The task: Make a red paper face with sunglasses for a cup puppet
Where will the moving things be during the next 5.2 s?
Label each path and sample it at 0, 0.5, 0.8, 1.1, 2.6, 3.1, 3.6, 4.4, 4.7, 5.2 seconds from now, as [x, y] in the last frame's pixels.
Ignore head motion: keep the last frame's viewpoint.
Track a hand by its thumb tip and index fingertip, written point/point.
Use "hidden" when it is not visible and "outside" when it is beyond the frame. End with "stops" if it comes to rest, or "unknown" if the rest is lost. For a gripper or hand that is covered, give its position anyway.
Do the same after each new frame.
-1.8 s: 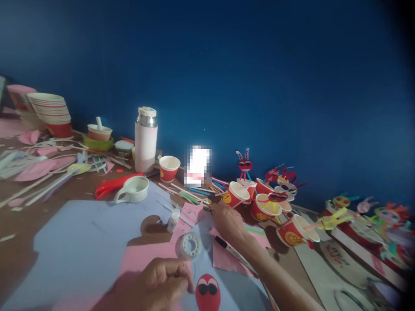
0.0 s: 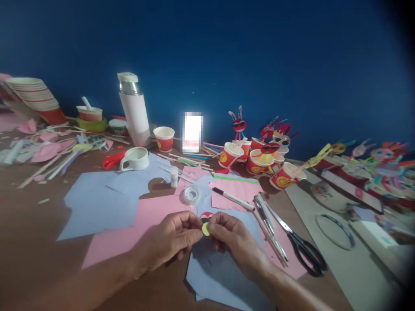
small yellow paper piece: [206, 229] [202, 231] [203, 234] [204, 241] [202, 210] [216, 212] [209, 209] [207, 212] stops
black-handled scissors: [295, 241] [295, 241] [295, 241] [295, 241] hidden hidden [250, 234] [240, 235] stops
left hand: [204, 231]/[201, 232] [201, 232]/[196, 237] [201, 231]/[197, 239] [206, 234]/[199, 246] [202, 214]/[197, 218] [216, 216]/[210, 221] [207, 213]/[203, 219] [206, 215]/[205, 221] stops
right hand: [206, 223]/[212, 232] [204, 230]/[209, 235] [207, 234]/[207, 236] [215, 243]/[204, 245] unknown

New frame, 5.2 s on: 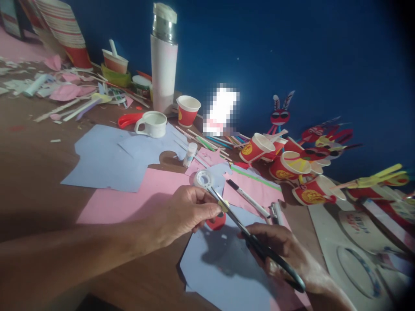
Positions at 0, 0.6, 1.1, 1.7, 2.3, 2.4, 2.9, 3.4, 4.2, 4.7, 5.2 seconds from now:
small yellow paper piece: [222, 207] [223, 209] [222, 206] [220, 201] [226, 214] [228, 220] [230, 227] [236, 222] hidden hidden hidden
black-handled scissors: [252, 239] [252, 240] [257, 218] [247, 212] [255, 212] [259, 214] stops
white glue stick: [190, 155] [190, 155] [190, 155] [190, 155] [190, 155] [190, 155] [190, 155] [190, 155] [190, 155] [190, 155] [181, 154]
left hand: [221, 208]/[217, 215] [222, 209]/[215, 219] [220, 203]/[214, 216] [217, 198]/[211, 212] [226, 214]/[218, 225] [228, 218]/[221, 229] [230, 226]/[222, 236] [225, 225]/[235, 224] [224, 235]/[234, 234] [219, 210]/[223, 220] [167, 114]/[171, 120]
right hand: [260, 268]/[239, 241] [259, 270]/[241, 241] [259, 231]/[251, 212] [260, 226]/[251, 212] [256, 223]/[247, 222] [250, 225]/[242, 228] [238, 230]/[236, 239] [244, 224]/[246, 236] [237, 230]/[240, 244] [240, 200]/[238, 217] [186, 149]/[188, 147]

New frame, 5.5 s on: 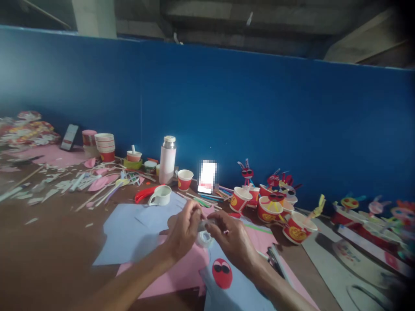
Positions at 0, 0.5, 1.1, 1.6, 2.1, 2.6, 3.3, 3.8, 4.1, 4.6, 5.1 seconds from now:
white glue stick: [202, 225] [208, 213] [215, 200] [228, 215] [221, 219] [226, 225] [222, 224] stops
right hand: [209, 223]/[207, 222] [248, 226]/[246, 223] [240, 222]/[236, 218] [227, 225]/[226, 224] [229, 228]/[223, 228] [240, 219]/[230, 244] [233, 228]/[226, 252] [233, 230]/[226, 256] [236, 232]/[230, 260] [235, 230]/[226, 253] [234, 229]/[225, 255]

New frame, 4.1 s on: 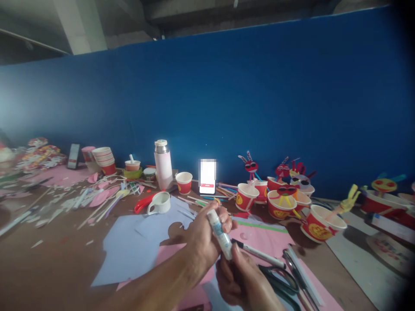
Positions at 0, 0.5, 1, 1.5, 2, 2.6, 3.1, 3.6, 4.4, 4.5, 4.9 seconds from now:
small yellow paper piece: hidden hidden hidden [226, 207] [233, 214] hidden hidden hidden hidden hidden hidden
white glue stick: [220, 234] [220, 235] [222, 235] [244, 219] [256, 225] [253, 223] stops
left hand: [220, 201]/[216, 213] [220, 201]/[218, 213] [221, 199]/[217, 214] [228, 206]/[227, 209] [236, 214]/[238, 214] [237, 214]/[242, 217] [240, 222]/[250, 215] [241, 223]/[248, 216] [236, 213]/[242, 209] stops
right hand: [233, 244]/[230, 278] [233, 241]/[225, 268] [232, 240]/[225, 270] [260, 216]/[253, 222] [256, 232]/[259, 220] [254, 230]/[255, 217] [256, 227]/[258, 215] [253, 227]/[255, 215] stops

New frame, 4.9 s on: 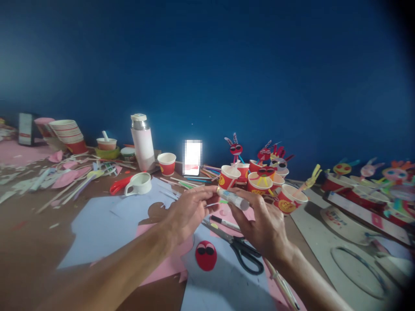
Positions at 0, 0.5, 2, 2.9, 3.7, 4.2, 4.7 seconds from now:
white glue stick: [233, 199] [235, 200] [232, 199] [238, 188] [214, 187] [214, 190] [212, 192]
left hand: [217, 193]/[221, 187] [218, 200]/[223, 191] [220, 197]/[224, 188] [210, 186]/[210, 185] [223, 195]/[226, 200] [221, 192]/[226, 193] [218, 190]/[223, 191]
right hand: [232, 205]/[233, 192] [233, 205]/[235, 192] [232, 205]/[232, 193] [248, 186]/[246, 187] [223, 197]/[213, 213] [226, 198]/[212, 219] [224, 198]/[211, 215]

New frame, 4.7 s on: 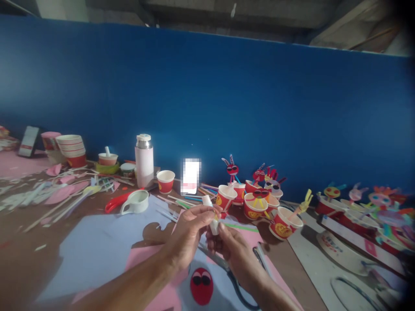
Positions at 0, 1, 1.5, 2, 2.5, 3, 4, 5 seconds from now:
small yellow paper piece: hidden [218, 221] [222, 222] [225, 224] [231, 221] [225, 223] [193, 268] [189, 271]
white glue stick: [211, 214] [208, 214] [212, 214] [215, 216] [175, 224] [164, 223] [167, 226] [167, 226]
left hand: [216, 212]/[221, 213] [216, 215]/[220, 216] [224, 223]/[227, 223] [225, 224]/[229, 224] [180, 221]/[183, 206] [164, 228]/[167, 215] [192, 257]/[199, 283] [189, 265]/[185, 275]
right hand: [221, 221]/[209, 239] [223, 219]/[220, 223] [226, 224]/[224, 224] [231, 222]/[229, 226] [235, 214]/[235, 222] [227, 216]/[227, 225] [201, 261]/[202, 269] [193, 265]/[197, 276]

